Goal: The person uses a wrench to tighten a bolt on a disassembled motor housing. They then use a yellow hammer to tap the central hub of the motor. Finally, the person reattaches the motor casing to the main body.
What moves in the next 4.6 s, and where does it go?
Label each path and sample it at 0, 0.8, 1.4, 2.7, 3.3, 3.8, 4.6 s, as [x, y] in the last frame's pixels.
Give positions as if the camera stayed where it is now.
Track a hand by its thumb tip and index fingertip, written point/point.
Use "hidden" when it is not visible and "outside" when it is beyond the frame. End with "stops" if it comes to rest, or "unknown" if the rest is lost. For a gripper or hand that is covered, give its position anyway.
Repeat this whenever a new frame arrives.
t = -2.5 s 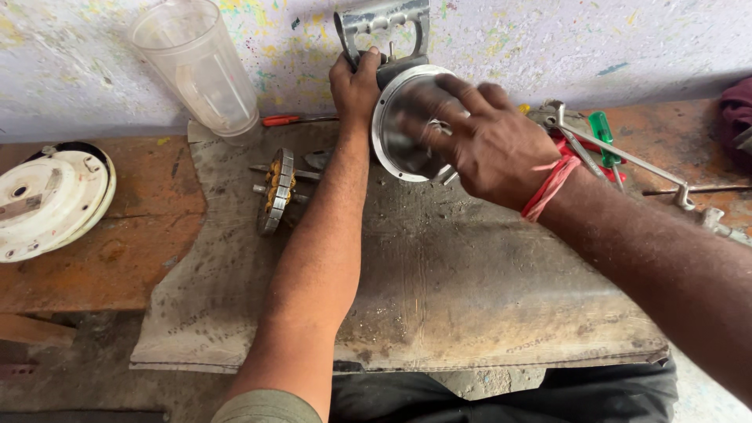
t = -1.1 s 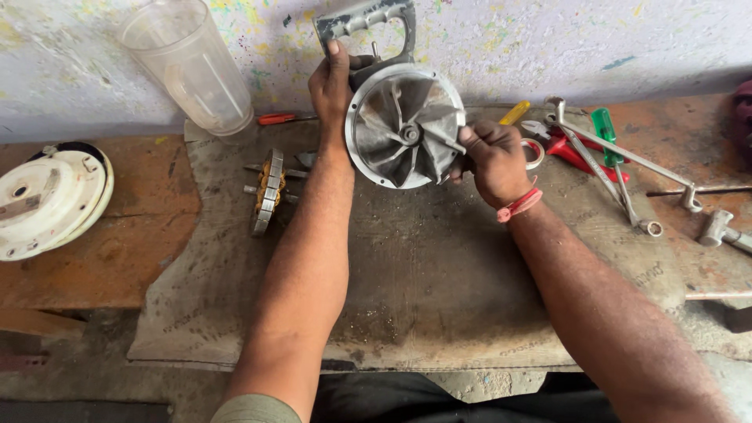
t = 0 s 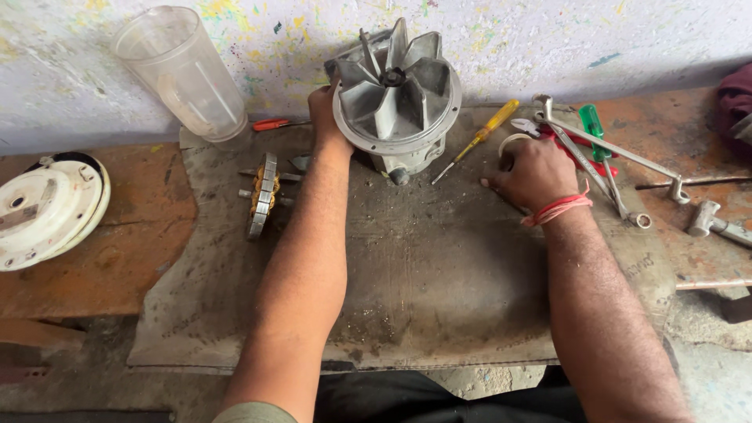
brown strip of sandpaper: [498, 188] [493, 174] [461, 117] [471, 104] [472, 98] [463, 104] [465, 103]
left hand: [340, 68]/[358, 85] [391, 69]/[361, 20] [386, 70]/[362, 31] [388, 72]/[366, 38] stops
right hand: [485, 181]/[507, 171] [487, 129]/[492, 127] [464, 81]/[477, 80] [464, 57]/[471, 54] [459, 52]/[460, 57] [457, 56]/[454, 65] [455, 58]/[460, 65]

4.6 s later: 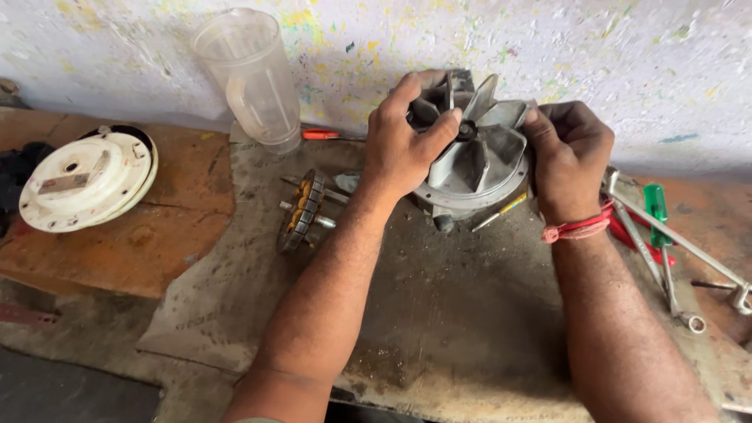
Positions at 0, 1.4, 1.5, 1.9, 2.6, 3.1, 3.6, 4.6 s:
brown strip of sandpaper: [530, 159] [474, 200] [430, 223] [442, 212] [488, 199] [478, 201] [508, 192] [518, 149]
right hand: [530, 112]/[534, 119] [505, 228]/[475, 199] [473, 244]/[449, 217] [487, 230]/[469, 200] [521, 199]/[499, 177] [507, 215]/[489, 184] [536, 210]/[503, 177] [529, 124]/[536, 115]

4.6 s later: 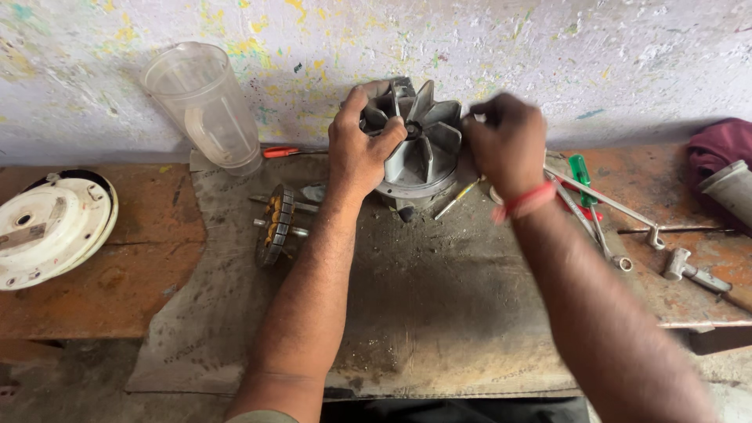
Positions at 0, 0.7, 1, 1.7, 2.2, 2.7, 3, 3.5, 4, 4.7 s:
yellow-handled screwdriver: [470, 188] [470, 188] [470, 188] [540, 124] [589, 89] [586, 112] [573, 111] [564, 143] [560, 142] [570, 147]
brown strip of sandpaper: [466, 139] [474, 129] [511, 210] [526, 204] stops
right hand: [472, 118]/[476, 109] [479, 116]/[481, 110] [507, 171]/[513, 170] [547, 162]/[559, 133] [508, 113]/[511, 109] [495, 137]/[492, 137] [487, 126]/[497, 121] [486, 153]/[496, 148] [488, 136]/[496, 135] [491, 149]/[500, 145]

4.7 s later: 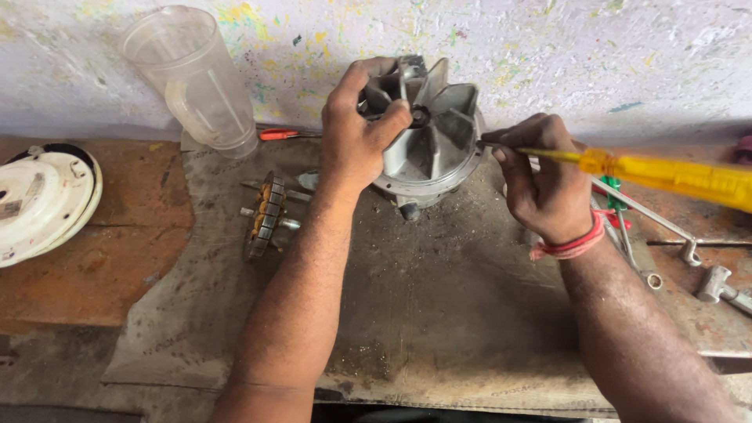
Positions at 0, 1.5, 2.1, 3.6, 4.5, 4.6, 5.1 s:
yellow-handled screwdriver: [602, 162] [557, 222] [484, 294] [507, 286] [467, 307] [521, 283] [498, 297]
right hand: [500, 145]/[511, 141] [490, 157]/[499, 162] [462, 209]/[459, 210] [456, 206]/[461, 208] [429, 220]/[432, 224] [467, 197]/[470, 199] [455, 208]/[459, 212]

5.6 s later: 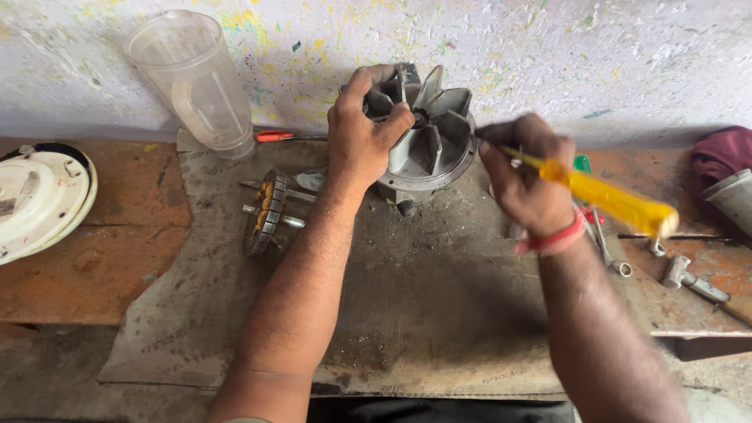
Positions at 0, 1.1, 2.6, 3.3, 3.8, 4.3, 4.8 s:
yellow-handled screwdriver: [557, 174] [536, 170] [457, 288] [439, 206] [272, 198] [300, 192] [308, 176]
left hand: [408, 110]/[392, 76] [408, 110]/[392, 77] [402, 108]/[385, 79] [403, 232]/[404, 202] [314, 184]/[314, 175] [343, 161]/[338, 157] [349, 158]/[347, 159]
right hand: [488, 143]/[489, 139] [478, 132]/[482, 134] [409, 257]/[408, 254] [432, 250]/[441, 229] [479, 157]/[503, 108] [454, 164]/[453, 123] [456, 165]/[456, 123]

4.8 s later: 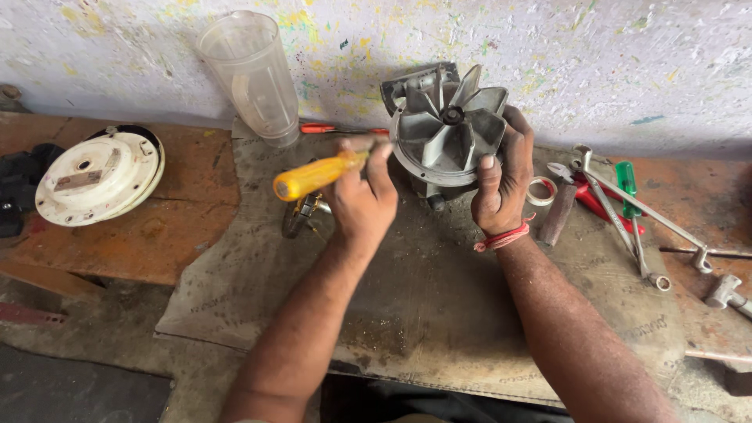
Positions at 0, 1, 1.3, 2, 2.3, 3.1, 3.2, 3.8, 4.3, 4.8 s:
yellow-handled screwdriver: [345, 162] [354, 177] [355, 211] [320, 175] [327, 111] [353, 214] [395, 233] [400, 235] [375, 197] [488, 215]
left hand: [384, 147]/[382, 148] [391, 147]/[382, 150] [396, 177]/[384, 180] [370, 156]/[367, 159] [379, 103]/[372, 107] [410, 187]/[397, 187] [432, 200]/[414, 200] [441, 194]/[424, 191] [414, 169]/[402, 174] [509, 196]/[491, 189]
right hand: [486, 158]/[490, 118] [490, 158]/[491, 120] [492, 156]/[493, 118] [494, 154]/[494, 120] [494, 154]/[492, 121] [499, 154]/[497, 117] [500, 155]/[500, 119] [501, 153]/[502, 119] stops

